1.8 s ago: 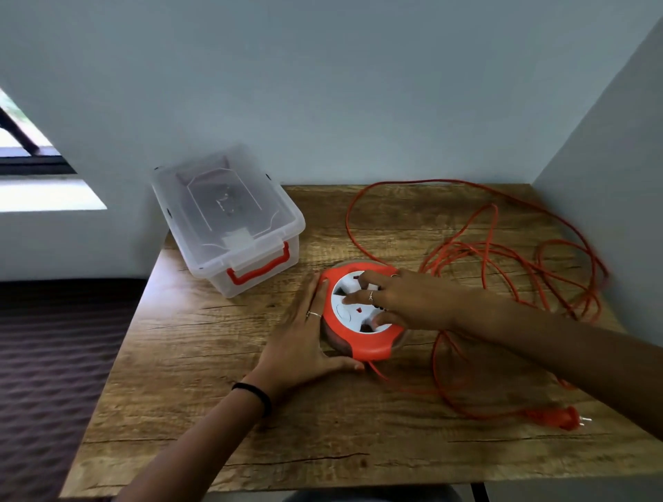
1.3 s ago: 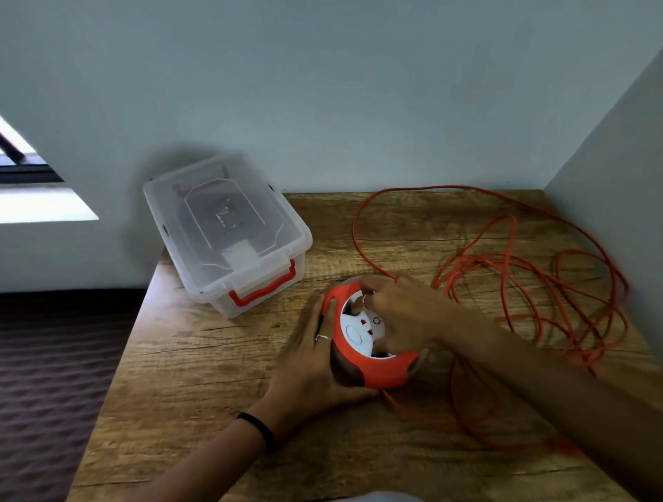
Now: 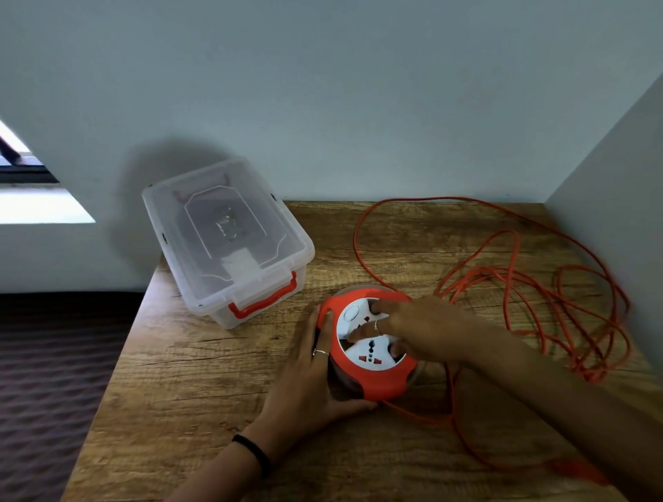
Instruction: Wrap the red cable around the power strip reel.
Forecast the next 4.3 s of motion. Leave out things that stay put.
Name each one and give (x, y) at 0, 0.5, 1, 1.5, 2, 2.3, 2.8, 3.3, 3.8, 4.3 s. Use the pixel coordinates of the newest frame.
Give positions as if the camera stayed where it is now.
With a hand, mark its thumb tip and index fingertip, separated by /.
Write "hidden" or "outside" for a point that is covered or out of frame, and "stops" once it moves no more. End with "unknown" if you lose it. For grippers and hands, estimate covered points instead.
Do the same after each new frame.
right hand: (386, 343)/(338, 329) (369, 351)/(338, 312) (345, 332)/(361, 294) (345, 326)/(376, 297) (391, 350)/(350, 323) (386, 351)/(342, 327) (381, 360)/(359, 323) (343, 323)/(373, 285) (381, 334)/(358, 309) (393, 348)/(355, 325)

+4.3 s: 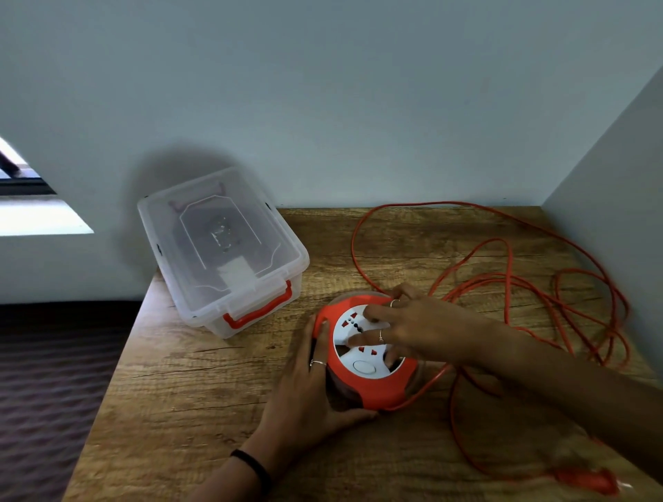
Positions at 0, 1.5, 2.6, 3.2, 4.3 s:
orange and white power strip reel: (368, 347) (359, 343) (357, 343) stops
red cable with plug: (509, 316) (510, 331) (505, 333) (504, 335) (503, 329)
left hand: (377, 414)/(327, 313) (373, 408)/(316, 315) (373, 408)/(311, 312) (371, 403)/(304, 311) (371, 400)/(311, 309)
right hand: (390, 356)/(351, 333) (354, 352)/(331, 317) (330, 331)/(351, 293) (364, 312)/(359, 295) (327, 318)/(359, 288)

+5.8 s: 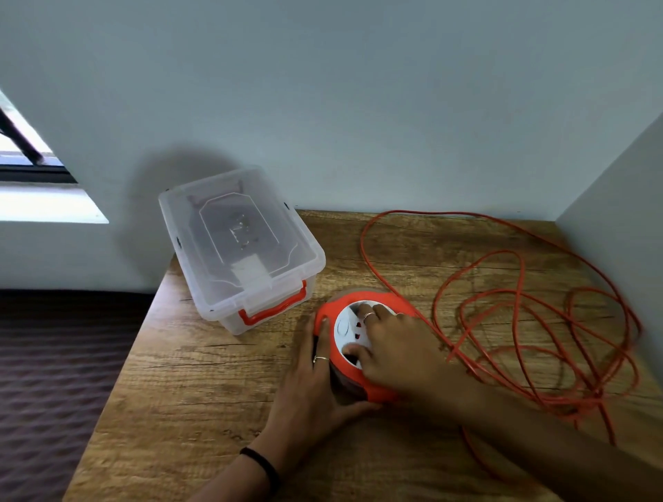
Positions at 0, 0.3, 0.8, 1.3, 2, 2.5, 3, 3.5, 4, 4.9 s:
red cable with plug: (517, 342) (518, 344) (519, 343) (517, 323) (519, 343) (519, 338) (517, 310) (509, 343) (519, 349) (497, 311)
right hand: (342, 341)/(351, 296) (341, 314)/(368, 291) (371, 345)/(344, 320) (380, 358)/(348, 321) (340, 320)/(370, 284) (382, 342)/(341, 325) (380, 353)/(349, 323) (338, 324)/(362, 287) (365, 315)/(366, 301) (377, 359)/(351, 326)

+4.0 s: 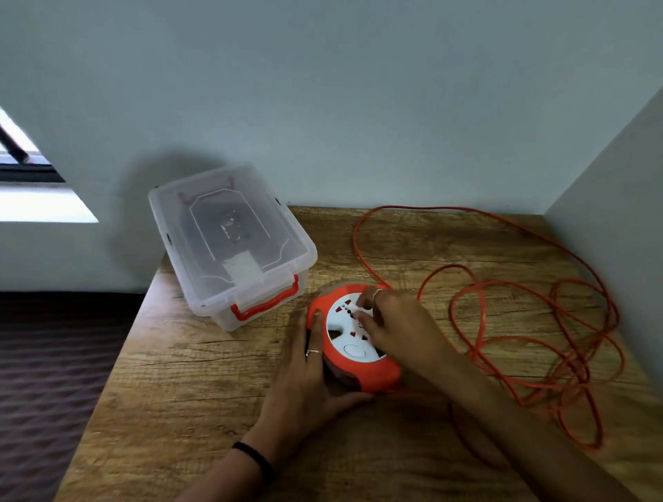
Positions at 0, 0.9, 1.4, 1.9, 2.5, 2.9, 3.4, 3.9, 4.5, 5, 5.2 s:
orange and white power strip reel: (358, 335) (360, 336) (360, 336) (361, 337) (363, 336) (368, 341) (369, 341) (371, 339) (372, 338) (372, 343) (375, 345)
red cable with plug: (508, 338) (486, 302) (497, 337) (514, 339) (488, 291) (512, 334) (520, 338) (513, 304) (500, 348) (511, 321) (517, 336)
left hand: (375, 397)/(315, 305) (374, 401)/(317, 304) (374, 396)/(320, 305) (374, 402)/(319, 308) (376, 402)/(321, 305) (380, 403)/(326, 308) (381, 404)/(329, 307) (381, 404)/(329, 307) (382, 404)/(330, 307) (383, 409)/(330, 308) (385, 410)/(328, 308)
right hand: (357, 309)/(358, 295) (369, 353)/(344, 320) (336, 314)/(372, 281) (367, 344)/(347, 323) (369, 351)/(337, 325) (347, 349)/(347, 304) (353, 325)/(359, 298) (370, 355)/(341, 341) (381, 351)/(340, 332) (360, 362)/(337, 316) (348, 348)/(350, 303)

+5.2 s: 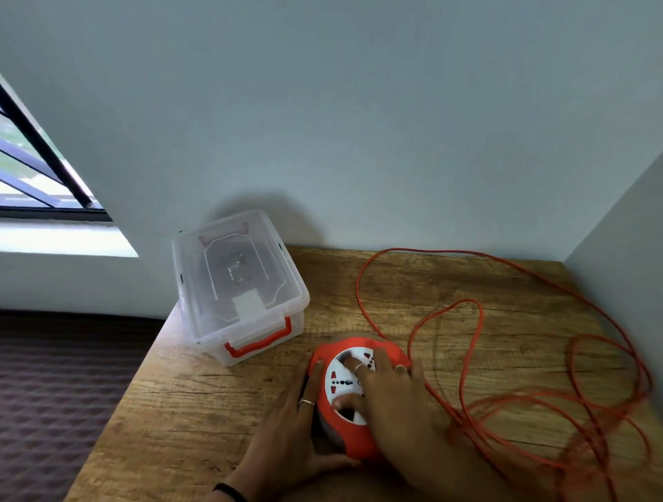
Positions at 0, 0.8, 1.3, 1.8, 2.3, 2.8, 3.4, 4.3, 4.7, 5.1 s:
orange and white power strip reel: (359, 392) (359, 391) (359, 391) (359, 391) (360, 390) (348, 376) (348, 379) (354, 388) stops
red cable with plug: (508, 396) (514, 402) (519, 401) (521, 400) (487, 427) (511, 400) stops
left hand: (363, 463)/(316, 351) (364, 461)/(316, 350) (364, 460)/(315, 349) (365, 460)/(315, 347) (362, 459)/(313, 348) (359, 442)/(300, 343) (360, 446)/(303, 347) (358, 454)/(310, 348) stops
right hand: (333, 393)/(341, 347) (354, 399)/(332, 376) (365, 390)/(327, 369) (370, 389)/(331, 368) (371, 387)/(350, 342) (344, 375)/(366, 332) (363, 391)/(355, 346) (335, 387)/(347, 351) (369, 383)/(335, 353) (353, 391)/(345, 338)

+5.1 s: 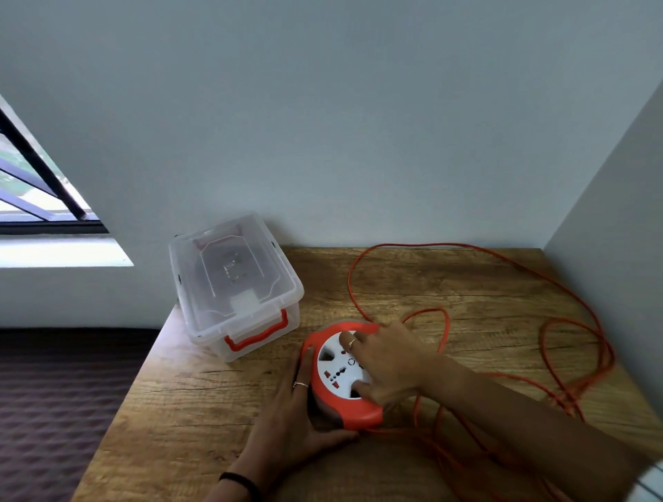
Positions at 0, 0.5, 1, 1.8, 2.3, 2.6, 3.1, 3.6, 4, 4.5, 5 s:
orange and white power strip reel: (348, 372) (350, 373) (350, 373) (357, 359) (351, 385) (352, 391) (353, 392) (343, 397) (340, 398) (338, 399) (329, 393)
red cable with plug: (497, 375) (495, 382) (511, 387) (502, 394) (501, 397) (461, 408) (495, 402) (485, 391) (515, 412) (447, 363) (460, 401)
left hand: (358, 435)/(305, 337) (358, 435)/(305, 338) (358, 434)/(305, 337) (349, 413)/(308, 337) (348, 461)/(332, 356) (346, 464)/(337, 364) (362, 458)/(338, 352) (341, 464)/(328, 355) (332, 466)/(301, 356) (333, 463)/(300, 356) (326, 462)/(288, 357)
right hand: (350, 375)/(340, 326) (330, 362)/(343, 321) (370, 366)/(327, 345) (337, 362)/(345, 329) (364, 388)/(326, 371) (432, 336)/(422, 320) (416, 406)/(414, 405) (494, 322)/(497, 291) (355, 396)/(321, 382) (345, 407)/(300, 381) (303, 389)/(325, 366)

